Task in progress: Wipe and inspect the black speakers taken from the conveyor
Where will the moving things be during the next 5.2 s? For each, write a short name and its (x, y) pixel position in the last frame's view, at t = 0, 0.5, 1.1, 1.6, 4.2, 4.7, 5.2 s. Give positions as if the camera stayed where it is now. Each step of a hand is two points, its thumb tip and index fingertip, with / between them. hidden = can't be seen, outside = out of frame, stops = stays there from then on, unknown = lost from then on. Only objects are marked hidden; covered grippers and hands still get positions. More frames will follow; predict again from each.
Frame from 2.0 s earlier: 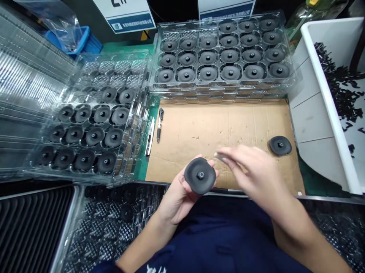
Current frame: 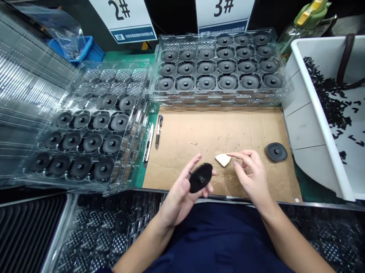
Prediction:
black oval speaker: (201, 177) (206, 190) (157, 216) (98, 234) hidden hidden hidden
left hand: (192, 180)/(200, 158) (210, 206)/(192, 161) (154, 212)/(160, 218) (98, 230)/(92, 227) unknown
right hand: (236, 162)/(228, 156) (223, 195)/(227, 192) (194, 192)/(188, 188) (193, 192)/(190, 188) unknown

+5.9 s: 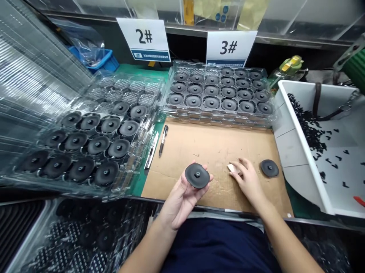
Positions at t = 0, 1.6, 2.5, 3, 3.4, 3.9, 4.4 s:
white wedge-shaped sponge: (232, 168) hidden (240, 170) (215, 173) (224, 186) (200, 178) (203, 174)
black oval speaker: (197, 175) (214, 193) (212, 183) (206, 184) (204, 182) (201, 189) (208, 188)
left hand: (186, 174)/(194, 162) (214, 183)/(219, 172) (205, 182)/(213, 167) (199, 187)/(205, 167) (197, 186)/(206, 165) (206, 185)/(202, 164) (203, 190)/(210, 170)
right hand: (232, 170)/(232, 164) (221, 175)/(207, 173) (236, 178)/(230, 167) (225, 176)/(216, 171) (225, 184)/(220, 179) (207, 191)/(195, 182) (225, 176)/(211, 173)

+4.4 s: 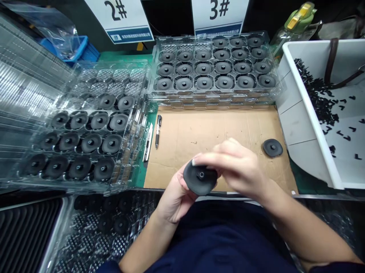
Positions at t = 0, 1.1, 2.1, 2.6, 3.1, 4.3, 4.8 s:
white wedge-shaped sponge: (196, 162) hidden (193, 162) (198, 161) (224, 155) (194, 163) (218, 171)
black oval speaker: (200, 176) (204, 183) (201, 166) (202, 168) (197, 161) (205, 166) (206, 170)
left hand: (193, 180)/(203, 158) (202, 177)/(207, 169) (195, 172)/(198, 151) (199, 173)/(198, 150) (204, 173)/(191, 147) (206, 176)/(205, 155) (206, 175)/(204, 151)
right hand: (218, 162)/(202, 160) (211, 174)/(191, 174) (220, 172)/(201, 167) (221, 168)/(209, 156) (223, 159)/(217, 150) (214, 179)/(202, 161) (224, 176)/(212, 169)

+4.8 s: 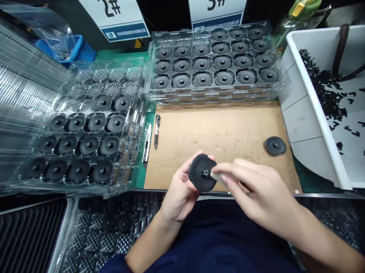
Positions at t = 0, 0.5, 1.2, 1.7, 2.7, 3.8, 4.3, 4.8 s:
white wedge-shaped sponge: (216, 174) (208, 177) (196, 182) (220, 166) (194, 168) (220, 166) (226, 166) (192, 168)
black oval speaker: (203, 173) (200, 183) (201, 169) (204, 178) (206, 166) (205, 183) (205, 176) (197, 178)
left hand: (203, 180)/(201, 153) (204, 177)/(206, 167) (194, 172)/(199, 151) (197, 194)/(202, 158) (204, 177)/(201, 153) (205, 178)/(207, 163) (193, 177)/(208, 158) (202, 174)/(199, 152)
right hand: (223, 179)/(209, 172) (205, 176)/(186, 175) (220, 188)/(202, 179) (228, 178)/(219, 164) (214, 186)/(202, 169) (209, 169)/(194, 164) (228, 165)/(222, 160) (202, 184)/(189, 174)

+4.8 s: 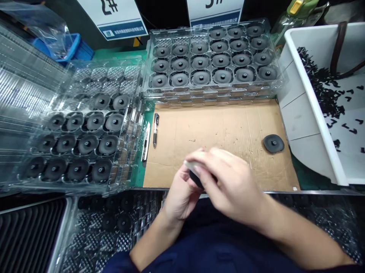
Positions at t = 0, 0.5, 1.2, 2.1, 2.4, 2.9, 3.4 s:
white wedge-shaped sponge: (191, 166) (237, 155) (221, 161) (222, 158) stops
black oval speaker: (196, 177) (188, 169) (194, 172) (208, 204) (207, 196) (210, 181) (115, 132)
left hand: (201, 173)/(198, 151) (178, 175)/(192, 151) (205, 187)/(180, 147) (221, 218)/(196, 149) (219, 213)/(190, 149) (222, 201)/(213, 159) (112, 145)/(120, 144)
right hand: (201, 182)/(187, 173) (235, 157)/(229, 147) (223, 164)/(221, 152) (221, 205)/(221, 191) (223, 197)/(225, 192) (231, 192)/(223, 180) (228, 160)/(224, 156)

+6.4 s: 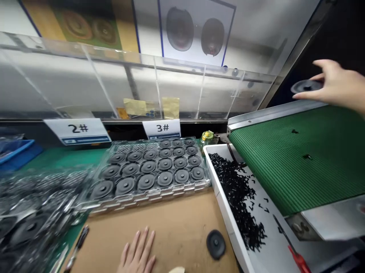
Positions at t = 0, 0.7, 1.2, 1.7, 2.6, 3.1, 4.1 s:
white wedge-shaped sponge: (177, 270) (177, 270) outside outside (154, 271) outside outside
black oval speaker: (307, 86) outside outside outside outside outside outside
left hand: (150, 254)/(153, 233) outside outside outside/(119, 272) outside/(123, 270) outside outside
right hand: (301, 92)/(313, 89) outside outside outside (143, 270)/(140, 272) outside outside

